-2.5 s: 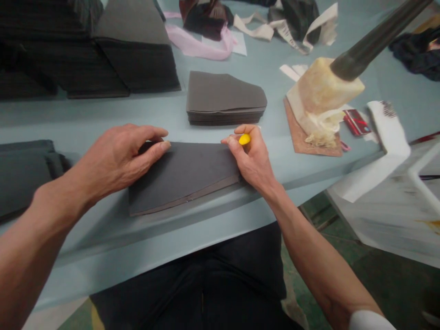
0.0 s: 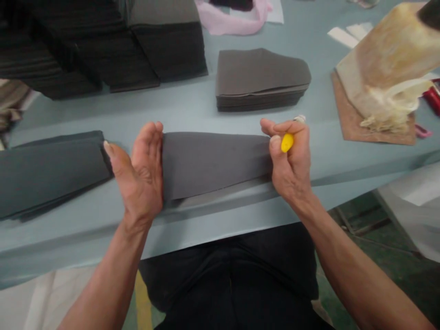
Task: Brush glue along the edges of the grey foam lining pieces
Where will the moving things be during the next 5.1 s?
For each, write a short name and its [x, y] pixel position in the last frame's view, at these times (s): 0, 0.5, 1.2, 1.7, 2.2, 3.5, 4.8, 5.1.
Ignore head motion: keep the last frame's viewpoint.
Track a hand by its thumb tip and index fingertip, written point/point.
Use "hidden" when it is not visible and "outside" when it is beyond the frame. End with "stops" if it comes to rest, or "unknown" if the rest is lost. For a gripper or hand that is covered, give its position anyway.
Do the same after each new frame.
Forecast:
yellow-handled glue brush: [290, 138] [287, 139] [287, 140] [290, 138] [402, 114] [416, 40] [338, 36] [302, 30]
left hand: [108, 139]/[161, 121] [115, 143]/[164, 121] [119, 145]/[166, 125] [112, 135]/[159, 128] [154, 109]/[152, 103] [266, 52]/[267, 53] [238, 69]/[242, 73] [236, 70]/[241, 76]
right hand: [273, 138]/[272, 131] [271, 141]/[269, 132] [270, 143]/[271, 129] [269, 141]/[271, 132] [384, 105]/[355, 118] outside/[390, 42] outside/[317, 42] outside/[280, 43]

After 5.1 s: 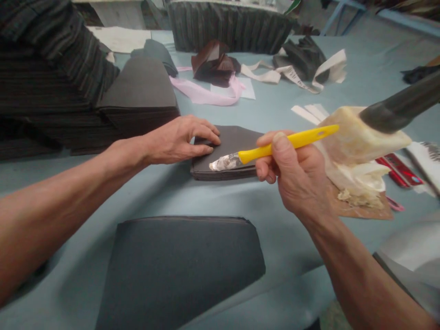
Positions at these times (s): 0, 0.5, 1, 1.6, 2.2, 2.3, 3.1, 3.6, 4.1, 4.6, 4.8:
yellow-handled glue brush: [274, 148] [239, 146] [239, 143] [256, 128] [280, 126] [285, 125] [311, 125] [326, 122] [298, 126] [332, 122] [363, 109]
left hand: [214, 151]/[221, 150] [213, 152]/[219, 151] [214, 152]/[220, 152] [214, 152]/[220, 151] [216, 153]/[221, 147] [216, 153]/[220, 147] [213, 154]/[218, 145] [214, 152]/[217, 145] stops
right hand: [278, 126]/[254, 146] [223, 131]/[220, 150] [222, 130]/[224, 148] [232, 117]/[238, 141] [258, 112]/[260, 138] [260, 114]/[265, 137] [302, 106]/[302, 128] [322, 104]/[318, 126] [296, 108]/[273, 136] [312, 113]/[313, 141] [347, 92]/[328, 123]

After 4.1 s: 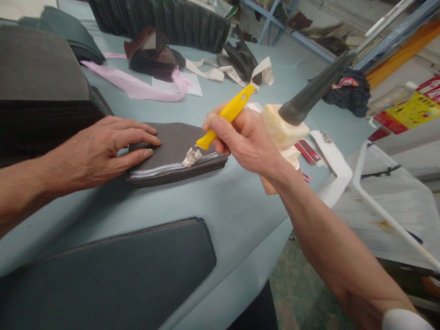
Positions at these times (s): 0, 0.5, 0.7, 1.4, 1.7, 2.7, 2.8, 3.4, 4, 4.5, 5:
yellow-handled glue brush: [219, 126] [249, 121] [266, 110] [269, 120] [272, 121] [193, 130] [188, 134] [208, 128] [234, 118] [237, 103] [193, 110]
left hand: [153, 153]/[160, 147] [152, 154]/[158, 146] [151, 154]/[158, 146] [149, 153]/[159, 145] [150, 154]/[159, 145] [153, 154]/[163, 149] [153, 155]/[163, 150] [155, 152]/[160, 147] [151, 153]/[159, 148] [149, 153]/[161, 150] [144, 157]/[162, 155]
right hand: [206, 109]/[206, 135] [230, 113]/[241, 138] [250, 95]/[249, 121] [260, 105]/[254, 126] [261, 108]/[256, 126] [158, 116]/[177, 142] [158, 120]/[177, 145] [182, 110]/[198, 140] [219, 96]/[217, 124] [231, 81]/[220, 106] [178, 109]/[170, 103]

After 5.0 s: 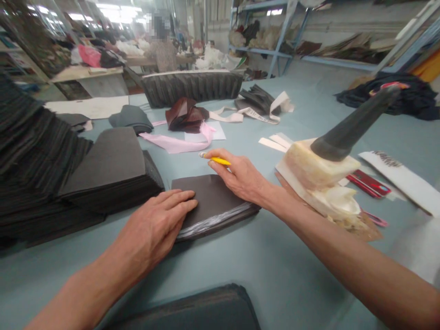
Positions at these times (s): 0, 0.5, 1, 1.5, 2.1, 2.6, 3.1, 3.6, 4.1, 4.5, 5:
yellow-handled glue brush: [223, 162] [216, 173] [219, 155] [190, 163] [192, 157] [190, 155] [191, 155] [202, 155] [211, 155] [219, 156] [225, 157]
left hand: [185, 215]/[198, 207] [179, 217]/[200, 208] [183, 219]/[200, 209] [181, 220]/[199, 211] [183, 219]/[199, 213] [186, 218]/[200, 212] [188, 219]/[200, 212] [188, 219]/[200, 213] [190, 219]/[200, 213] [192, 220]/[201, 211] [194, 221]/[201, 209]
right hand: [211, 165]/[203, 159] [204, 176]/[198, 170] [210, 146]/[205, 157] [174, 156]/[183, 166] [169, 152]/[190, 170] [165, 153]/[183, 168] [168, 153]/[186, 167] [180, 153]/[194, 165] [188, 153]/[200, 164] [197, 156]/[212, 167] [204, 156]/[222, 171]

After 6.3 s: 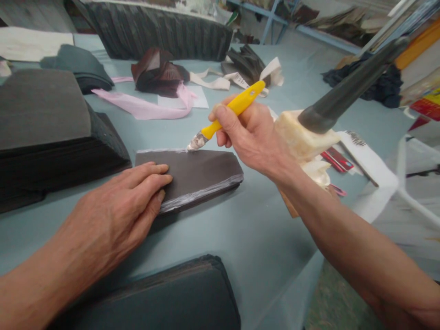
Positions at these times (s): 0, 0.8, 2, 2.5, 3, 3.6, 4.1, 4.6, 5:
yellow-handled glue brush: [226, 115] [210, 114] [254, 125] [263, 127] [277, 133] [315, 162] [331, 193] [339, 211] [344, 231]
grey foam lining piece: [188, 176] [188, 176] [188, 176] [188, 176] [188, 176] [188, 176] [188, 176] [193, 165] [191, 169]
left hand: [164, 195]/[173, 184] [164, 200]/[173, 184] [162, 201]/[172, 183] [156, 202]/[170, 181] [152, 204]/[169, 180] [171, 203]/[168, 181] [174, 221]/[173, 180] [164, 209]/[172, 184] [159, 195]/[167, 175]
right hand: [203, 97]/[212, 127] [182, 92]/[195, 128] [243, 114]/[240, 134] [251, 114]/[251, 144] [266, 122]/[261, 147] [309, 152]/[289, 158] [323, 187]/[303, 186] [330, 203]/[312, 198] [322, 222]/[321, 218]

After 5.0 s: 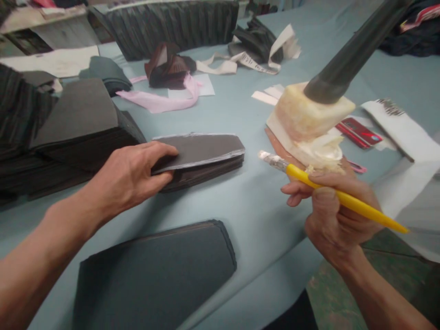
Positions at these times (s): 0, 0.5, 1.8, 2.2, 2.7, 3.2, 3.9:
yellow-handled glue brush: [329, 192] [365, 224] hidden hidden hidden [251, 262] [249, 248]
grey foam lining piece: [197, 150] [169, 97] outside outside [60, 295] [143, 275] [168, 263]
left hand: [170, 170]/[176, 156] [113, 141]/[104, 134] unknown
right hand: [311, 186]/[307, 181] [319, 217]/[316, 216] unknown

